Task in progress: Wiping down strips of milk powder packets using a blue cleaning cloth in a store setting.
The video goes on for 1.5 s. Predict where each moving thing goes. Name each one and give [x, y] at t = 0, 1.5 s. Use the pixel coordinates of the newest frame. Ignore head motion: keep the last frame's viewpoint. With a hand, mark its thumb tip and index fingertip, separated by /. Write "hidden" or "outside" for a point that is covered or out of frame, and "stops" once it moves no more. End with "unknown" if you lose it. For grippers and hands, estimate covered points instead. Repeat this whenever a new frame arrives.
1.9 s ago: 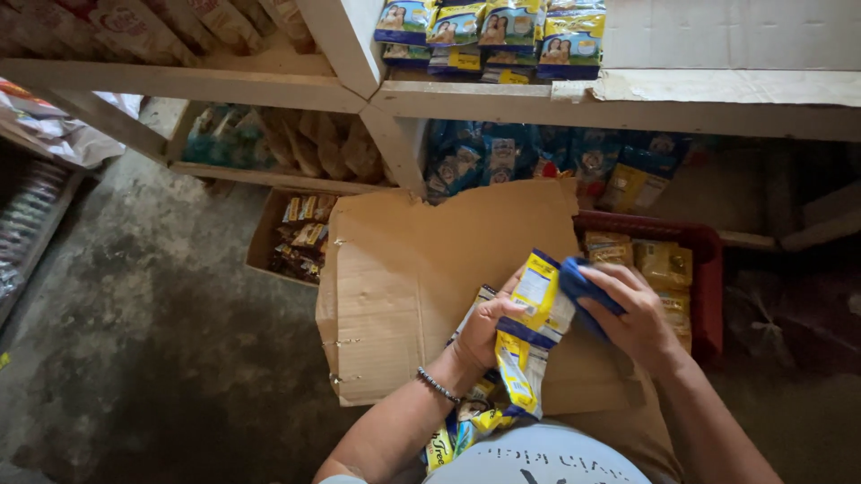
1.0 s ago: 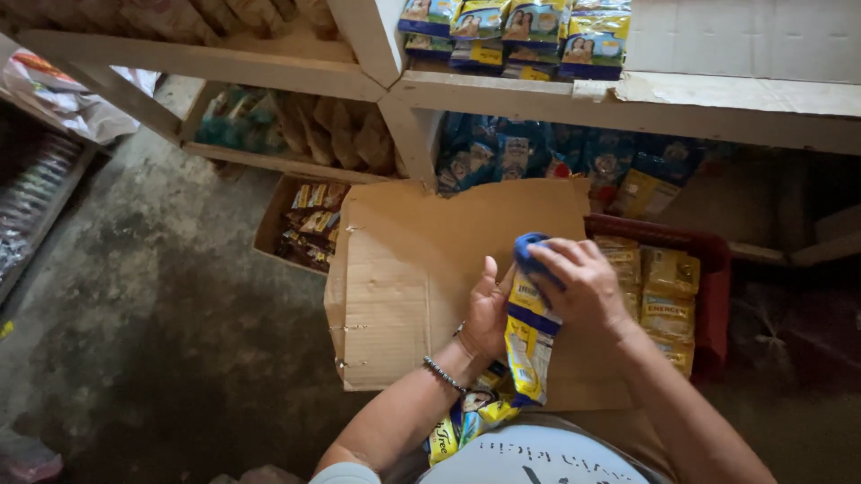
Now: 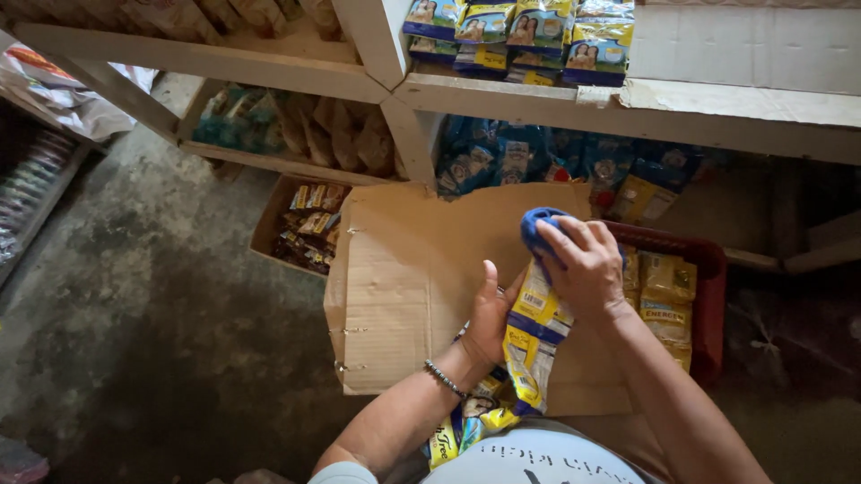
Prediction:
blue cleaning cloth: [546, 233] [625, 320]
left hand: [485, 266]/[539, 264] [515, 265]/[537, 248]
right hand: [539, 247]/[537, 225] [629, 294]/[598, 273]

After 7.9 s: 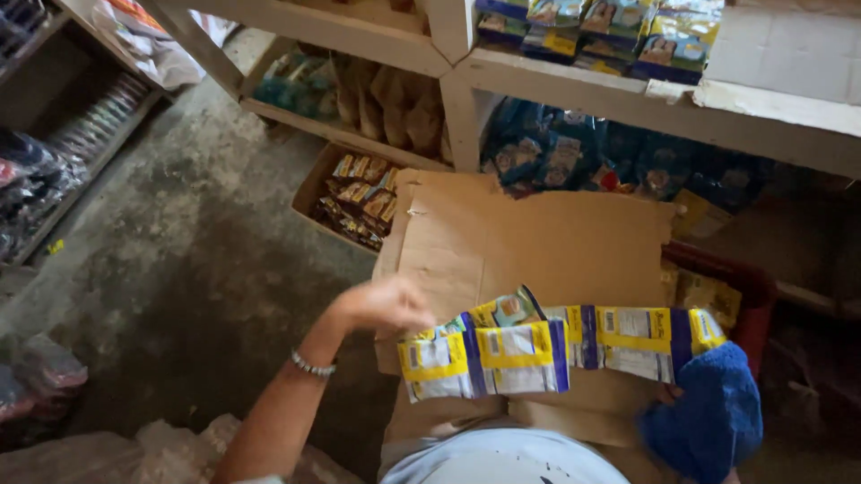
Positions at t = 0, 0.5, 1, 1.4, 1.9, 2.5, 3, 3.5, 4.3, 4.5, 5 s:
blue cleaning cloth: hidden [717, 403] [739, 375] [729, 331] [693, 317] [585, 306] [611, 232] [554, 316] [630, 225] [597, 282] [610, 325]
strip of yellow milk powder packets: hidden [575, 335] [590, 331] [586, 343] [576, 348] [558, 353] [559, 343] [566, 314] [564, 336] [558, 331] [561, 327]
flattened brown cardboard sheet: [525, 282] [522, 285] [557, 321] [554, 273] stops
left hand: [430, 320]/[420, 320] [537, 218]/[522, 210] [602, 257]/[596, 230] [603, 295]/[634, 277] [563, 248]/[615, 265] [556, 243]/[617, 276] [531, 241]/[600, 252] [522, 220]/[599, 228] [523, 232]/[598, 240] [518, 234]/[584, 236] [578, 290]/[601, 259]

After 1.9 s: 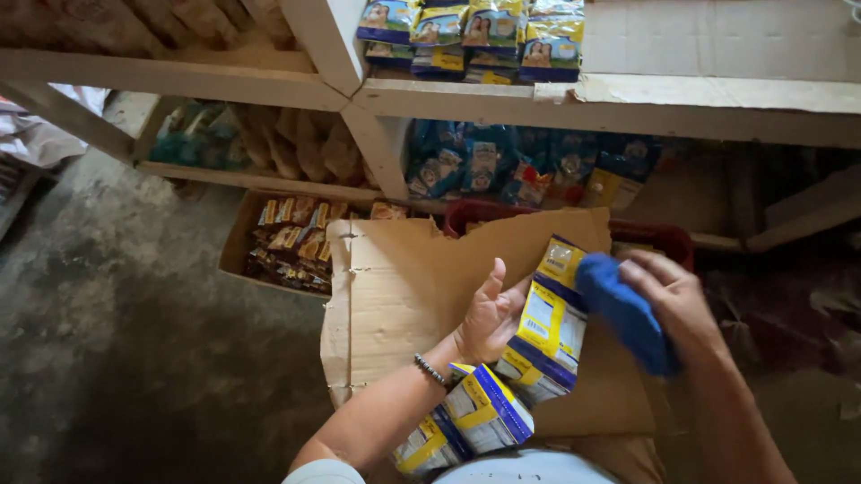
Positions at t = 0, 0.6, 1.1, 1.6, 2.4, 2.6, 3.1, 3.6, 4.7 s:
blue cleaning cloth: [627, 309] [527, 324] [535, 248] [497, 346] [551, 238] [532, 298] [554, 336] [580, 267] [537, 239]
strip of yellow milk powder packets: [531, 360] [513, 375] [514, 361] [511, 336] [516, 355] [510, 351] [509, 350] [517, 350] [515, 361]
left hand: [500, 265]/[551, 271] [489, 265]/[552, 287] [467, 265]/[533, 263] [451, 251]/[524, 245] [456, 259]/[528, 253] [452, 262]/[515, 252] [517, 311]/[532, 274] [504, 280]/[529, 260] [465, 264]/[524, 260]
right hand: [622, 266]/[624, 265] [513, 359]/[501, 331] [521, 264]/[522, 236] [479, 368]/[460, 351] [538, 255]/[536, 230] [523, 317]/[516, 291] [547, 360]/[538, 336] [575, 282]/[575, 252] [525, 254]/[518, 229]

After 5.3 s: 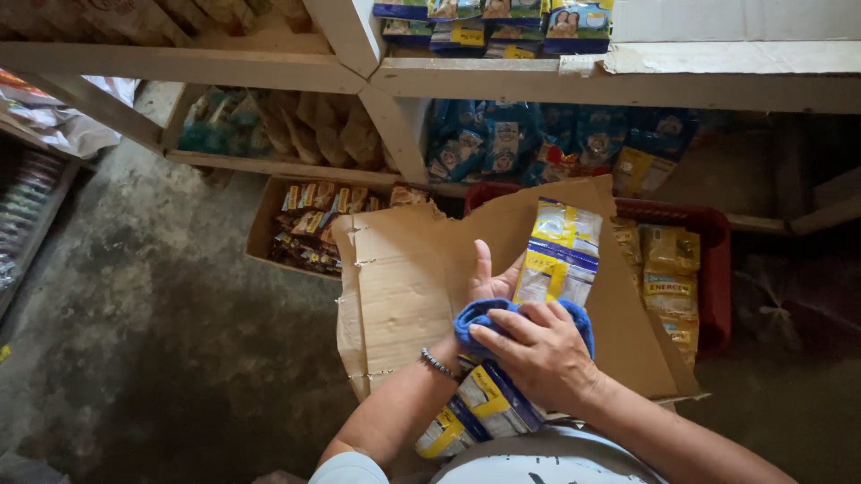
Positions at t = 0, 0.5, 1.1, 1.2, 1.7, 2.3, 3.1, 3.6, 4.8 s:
blue cleaning cloth: [509, 323] [522, 256] [579, 254] [574, 280] [573, 336] [548, 245] [641, 351] [626, 335] [610, 300]
left hand: [477, 242]/[549, 244] [493, 248]/[548, 262] [466, 249]/[535, 241] [464, 248]/[532, 240] [466, 242]/[538, 240] [488, 253]/[548, 258] [466, 236]/[541, 235] [485, 245]/[553, 271] [490, 249]/[545, 268]
right hand: [493, 346]/[472, 323] [503, 270]/[489, 255] [572, 267]/[571, 242] [565, 299]/[561, 273] [564, 368]/[546, 337] [529, 262]/[523, 241] [626, 327]/[602, 290] [611, 300]/[590, 288] [594, 252]/[593, 254]

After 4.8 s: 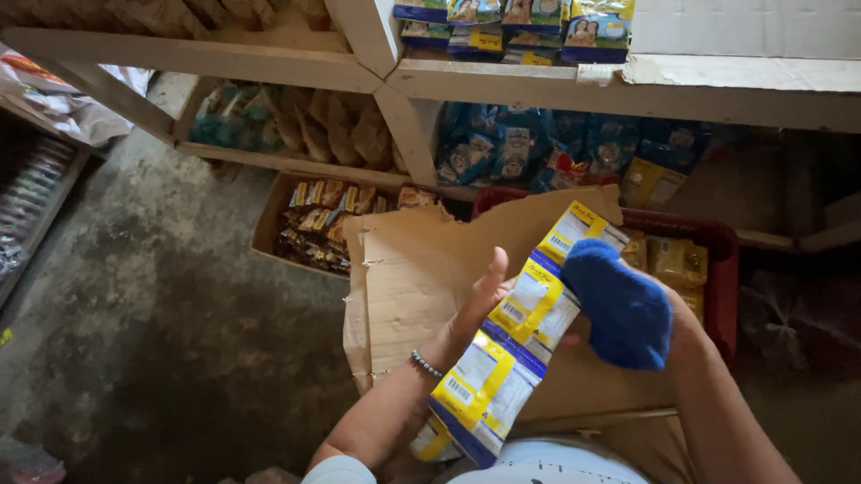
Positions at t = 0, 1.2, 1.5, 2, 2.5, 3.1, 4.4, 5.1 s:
blue cleaning cloth: [619, 305] [515, 326] [529, 285] [564, 238] [506, 309] [558, 232] [575, 244] [531, 314]
strip of yellow milk powder packets: [519, 336] [509, 360] [515, 350] [520, 341] [508, 355] [519, 343] [515, 340] [510, 347]
left hand: [500, 250]/[555, 271] [474, 238]/[546, 241] [480, 245]/[532, 244] [479, 250]/[548, 252] [474, 245]/[550, 254] [477, 255]/[545, 258] [465, 251]/[535, 252] [463, 246]/[535, 241]
right hand: [604, 256]/[602, 258] [500, 350]/[492, 320] [512, 301]/[503, 283] [552, 251]/[560, 222] [488, 335]/[480, 302] [545, 247]/[551, 219] [563, 262]/[568, 234] [517, 335]/[503, 314]

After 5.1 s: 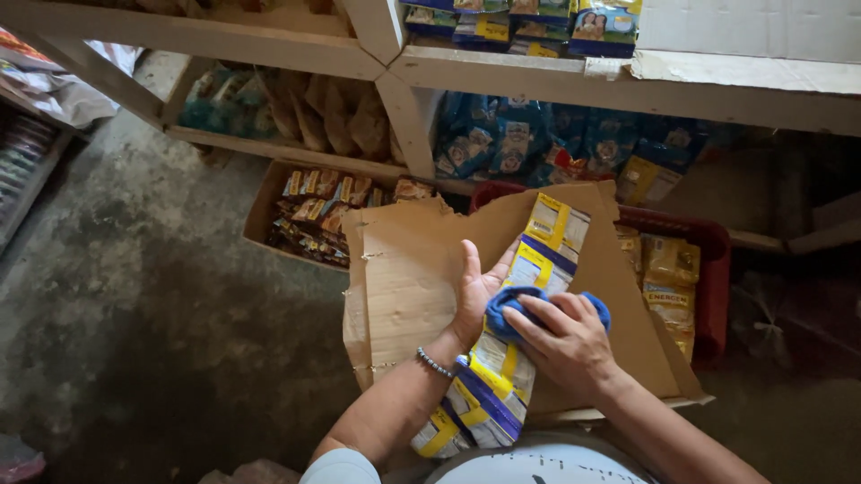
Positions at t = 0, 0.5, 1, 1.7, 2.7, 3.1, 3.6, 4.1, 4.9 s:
blue cleaning cloth: [531, 312] [506, 296] [547, 314] [559, 241] [590, 379] [622, 344] [611, 334] [542, 300] [544, 268]
strip of yellow milk powder packets: [509, 344] [503, 348] [509, 341] [514, 338] [515, 336] [519, 331] [521, 322] [522, 337] [525, 332]
left hand: [463, 243]/[535, 238] [457, 246]/[530, 249] [471, 241]/[547, 242] [464, 247]/[536, 242] [519, 258]/[563, 262] [497, 257]/[548, 294] [484, 248]/[556, 266] [482, 251]/[551, 278] [471, 256]/[544, 268]
right hand: [517, 333]/[504, 311] [498, 325]/[480, 299] [544, 336]/[519, 315] [549, 256]/[545, 233] [581, 344]/[551, 334] [622, 310]/[586, 302] [608, 304]/[593, 291] [532, 315]/[537, 278] [530, 287]/[527, 264]

